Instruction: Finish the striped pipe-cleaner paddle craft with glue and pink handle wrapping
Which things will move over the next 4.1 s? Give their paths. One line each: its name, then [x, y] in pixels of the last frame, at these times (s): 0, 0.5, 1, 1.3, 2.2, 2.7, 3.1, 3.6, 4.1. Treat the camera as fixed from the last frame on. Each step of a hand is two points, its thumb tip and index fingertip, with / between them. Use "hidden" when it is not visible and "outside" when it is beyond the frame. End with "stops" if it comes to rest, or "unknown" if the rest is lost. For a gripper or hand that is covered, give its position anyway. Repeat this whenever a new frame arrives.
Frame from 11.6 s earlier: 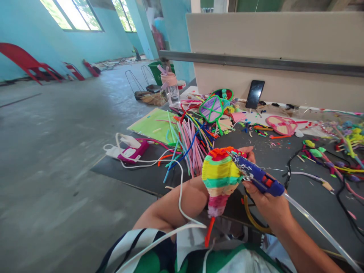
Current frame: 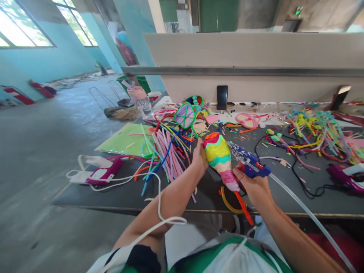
striped pipe-cleaner paddle: [220, 159] [236, 161] [235, 159] [236, 159] [244, 155] [243, 143] [231, 148] [235, 149] [231, 149]
blue hot glue gun: [251, 163] [270, 155] [282, 148] [290, 144] [285, 149] [280, 131] [274, 136] [263, 172] [258, 188]
left hand: [202, 137]/[210, 138] [223, 144]/[225, 143] [226, 147]/[228, 144] [226, 147]/[229, 142] unknown
right hand: [234, 169]/[238, 168] [252, 161]/[255, 158] unknown

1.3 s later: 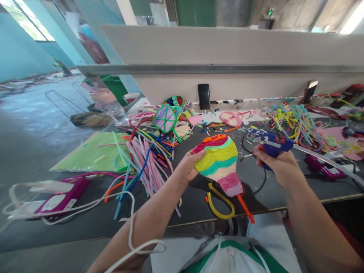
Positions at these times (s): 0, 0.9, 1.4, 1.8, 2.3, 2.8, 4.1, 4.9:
striped pipe-cleaner paddle: [220, 162] [226, 158] [225, 145] [212, 153] [217, 154] [211, 154] [213, 154] [215, 154]
blue hot glue gun: [270, 143] [266, 149] [259, 131] [254, 137] [246, 176] [241, 195] [241, 192] [258, 157]
right hand: [255, 150]/[257, 150] [243, 155]/[246, 154] [241, 138]/[243, 136] [236, 145]/[237, 145] [234, 180]/[235, 175] [233, 193]/[232, 188] [234, 191]/[234, 190] [240, 162]/[240, 161]

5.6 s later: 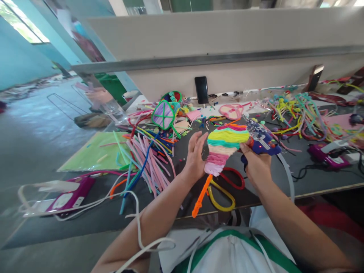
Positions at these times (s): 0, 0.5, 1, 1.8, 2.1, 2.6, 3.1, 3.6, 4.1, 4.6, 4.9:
striped pipe-cleaner paddle: [225, 146] [237, 142] [236, 142] [229, 146] [224, 145] [215, 139] [209, 136] [206, 138] [212, 141] [216, 143] [219, 145]
blue hot glue gun: [262, 143] [271, 145] [270, 146] [264, 148] [259, 149] [253, 163] [244, 177] [246, 178] [269, 159] [268, 140] [265, 137]
left hand: [216, 157]/[207, 135] [224, 173]/[213, 139] [225, 170]/[213, 139] [217, 154]/[221, 154] [219, 156]/[222, 155] [212, 150]/[211, 150] [209, 148]/[207, 143] [211, 149]/[209, 141] [213, 152]/[210, 143] [218, 157]/[217, 146] [221, 163]/[223, 151]
right hand: [242, 144]/[246, 144] [250, 144]/[254, 145] [249, 147]/[253, 147] [245, 150]/[251, 150] [240, 151]/[245, 152] [238, 166]/[240, 164] [234, 181]/[236, 178] [237, 181]/[240, 180] [254, 163]/[256, 162] [248, 143]/[250, 145] [245, 141]/[248, 142]

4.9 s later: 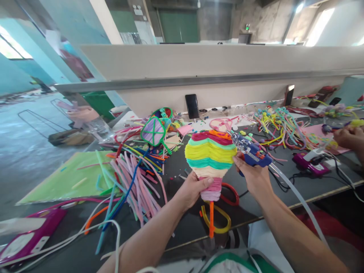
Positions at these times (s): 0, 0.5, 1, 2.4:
striped pipe-cleaner paddle: [210, 162] [197, 162] stops
blue hot glue gun: [252, 152] [254, 159] [255, 164] [253, 164]
left hand: [213, 180]/[214, 167] [201, 168]/[198, 153] [203, 170]/[198, 153] [197, 166]/[196, 152]
right hand: [234, 156]/[238, 157] [238, 163]/[241, 165] [239, 168]/[243, 170] [236, 168]/[240, 172]

